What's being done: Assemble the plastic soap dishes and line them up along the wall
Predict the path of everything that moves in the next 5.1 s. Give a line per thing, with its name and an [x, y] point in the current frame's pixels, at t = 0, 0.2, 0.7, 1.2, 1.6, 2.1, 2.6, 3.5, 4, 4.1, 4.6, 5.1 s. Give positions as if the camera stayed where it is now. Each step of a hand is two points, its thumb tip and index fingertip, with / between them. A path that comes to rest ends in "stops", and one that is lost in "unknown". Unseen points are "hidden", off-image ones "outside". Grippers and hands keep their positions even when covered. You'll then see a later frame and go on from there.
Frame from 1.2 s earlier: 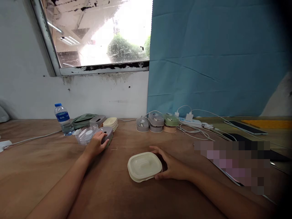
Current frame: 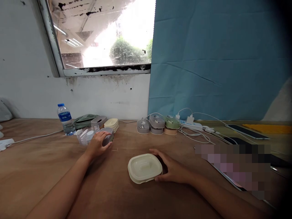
cream plastic soap dish base: [145, 168] [144, 167] [145, 161] [144, 157] [123, 116] [114, 117] [113, 120] stops
gray soap dish with clear lid: [143, 126] [143, 126] [143, 126] [143, 126] [143, 126] [143, 126] [143, 126] [143, 126] [143, 126] [142, 129] [142, 156] [145, 166]
left hand: [111, 143]/[112, 135] [124, 158]/[128, 151] [136, 173]/[140, 168] [134, 168]/[134, 171] [120, 124]/[118, 124] [115, 119]/[113, 119] [114, 123]/[112, 123] [133, 121]/[129, 119] [147, 134]/[144, 126] [147, 136]/[142, 129] [135, 166]/[135, 146] [137, 159]/[138, 149]
right hand: [158, 181]/[151, 151] [156, 179]/[149, 151] [154, 169]/[148, 157] [154, 168]/[149, 151] [156, 161]/[153, 146] [158, 166]/[155, 166] [158, 168]/[155, 168] [157, 168]/[155, 168] [158, 168]/[156, 167] [158, 167]/[156, 167] [154, 161]/[156, 144] [155, 179]/[150, 145]

